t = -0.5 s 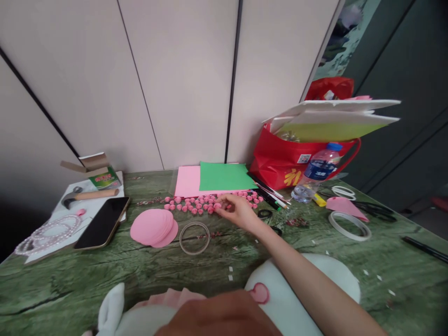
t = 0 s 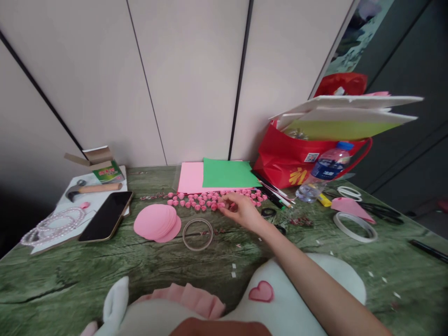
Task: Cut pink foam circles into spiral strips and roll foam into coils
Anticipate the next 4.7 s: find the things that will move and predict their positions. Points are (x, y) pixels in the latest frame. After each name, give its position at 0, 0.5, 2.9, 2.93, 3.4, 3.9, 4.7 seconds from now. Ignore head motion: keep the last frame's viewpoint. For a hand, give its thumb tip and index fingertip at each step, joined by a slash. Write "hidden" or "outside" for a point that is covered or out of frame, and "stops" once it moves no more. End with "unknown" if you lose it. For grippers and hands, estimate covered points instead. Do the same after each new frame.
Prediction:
small rolled pink foam coil: (221, 205) (229, 196) hidden hidden hidden hidden hidden
pink foam circle: (154, 221) (154, 221) (159, 224) (158, 224) (157, 225) (146, 202) (207, 226)
small black-handled scissors: (270, 218) (270, 218) (268, 224) (268, 223) (269, 228) (273, 227) (255, 232)
thin translucent tape roll: (197, 234) (197, 234) (197, 234) (197, 234) (197, 234) (197, 234) (244, 243)
right hand: (222, 208)/(219, 204) (229, 199)/(229, 195) (279, 230)/(262, 217) (280, 231)/(261, 219) (280, 231)/(264, 216) (277, 229)/(269, 226) (252, 233)/(248, 220)

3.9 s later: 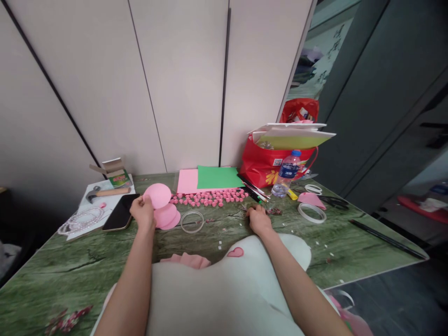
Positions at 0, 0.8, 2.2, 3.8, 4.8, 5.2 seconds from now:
pink foam circle: (158, 196) (199, 208) (195, 201) hidden (193, 182) (194, 186)
small black-handled scissors: (249, 214) (231, 213) (226, 214) (217, 193) (209, 194) (209, 196)
thin translucent tape roll: (192, 222) (228, 226) (250, 204) stops
left hand: (153, 196)/(154, 195) (194, 205)/(196, 206) (189, 199)/(190, 195) unknown
right hand: (254, 216)/(248, 216) (232, 217)/(230, 208) (227, 225)/(231, 213) (210, 199)/(211, 195) (202, 209)/(205, 203) (202, 214)/(202, 207)

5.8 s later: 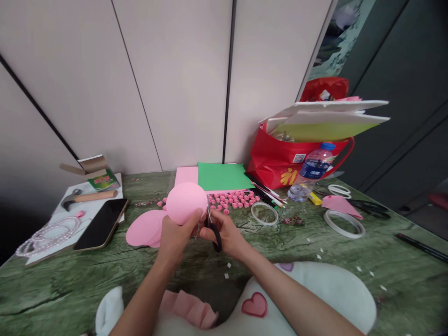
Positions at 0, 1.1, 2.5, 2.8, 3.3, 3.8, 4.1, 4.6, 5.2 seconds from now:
pink foam circle: (187, 203) (187, 204) (185, 199) (182, 200) (184, 200) (177, 196) (200, 218) (213, 239) (213, 239)
left hand: (203, 213)/(199, 211) (201, 212)/(198, 224) (199, 211)/(197, 227) (198, 210)/(196, 224) (199, 210)/(197, 223) (192, 207)/(192, 217) (205, 227)/(199, 238) (190, 204)/(195, 212) (200, 213)/(198, 223)
right hand: (201, 234)/(203, 226) (200, 234)/(207, 228) (200, 229)/(206, 230) (196, 233)/(205, 230) (202, 229)/(207, 217) (204, 229)/(209, 210) (216, 224)/(210, 209) (222, 226)/(207, 211) (217, 223)/(205, 214)

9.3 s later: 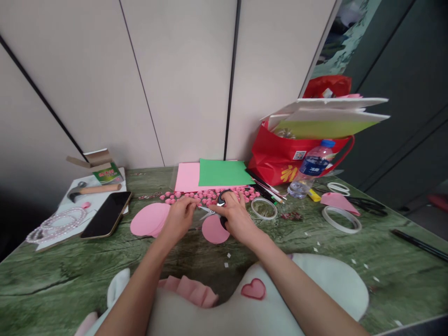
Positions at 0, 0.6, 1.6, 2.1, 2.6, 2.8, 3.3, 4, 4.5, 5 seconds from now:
small black-handled scissors: (211, 211) (211, 211) (215, 208) (212, 211) (212, 212) (213, 214) (218, 216) (219, 210) (226, 204) (234, 206)
left hand: (196, 204)/(200, 208) (205, 206)/(195, 220) (204, 209)/(203, 212) (206, 205)/(204, 214) (205, 208)/(201, 214) (206, 208)/(201, 215) (203, 204)/(202, 210) (203, 201)/(201, 205) (193, 192)/(198, 205) (200, 199)/(197, 200)
right hand: (224, 213)/(206, 207) (222, 215)/(203, 208) (230, 214)/(209, 204) (223, 211)/(206, 206) (225, 219)/(206, 209) (225, 222)/(206, 211) (223, 224)/(204, 210) (220, 208)/(208, 210) (235, 202)/(217, 204) (259, 207)/(222, 213)

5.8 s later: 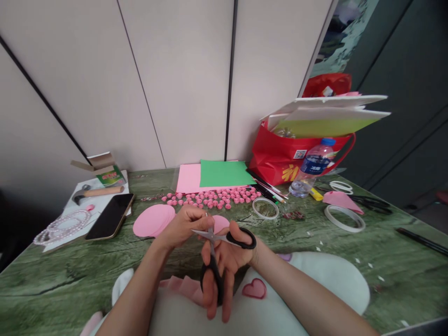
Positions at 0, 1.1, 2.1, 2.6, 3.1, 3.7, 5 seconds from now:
pink foam circle: (219, 225) (219, 225) (216, 236) (213, 203) (203, 200) (197, 192) (204, 197)
small black-handled scissors: (216, 243) (219, 237) (222, 222) (231, 203) (236, 199) (223, 211) (226, 212)
left hand: (214, 220)/(205, 237) (211, 219)/(206, 218) (212, 233)/(208, 228) (215, 209)/(211, 206) (206, 200)/(205, 199) (201, 195)/(200, 193) (206, 200)/(206, 199)
right hand: (219, 216)/(197, 265) (248, 224)/(213, 253) (224, 228)/(218, 219) (217, 211)/(223, 198) (223, 203)/(226, 195) (213, 228)/(213, 215) (213, 218)/(215, 213)

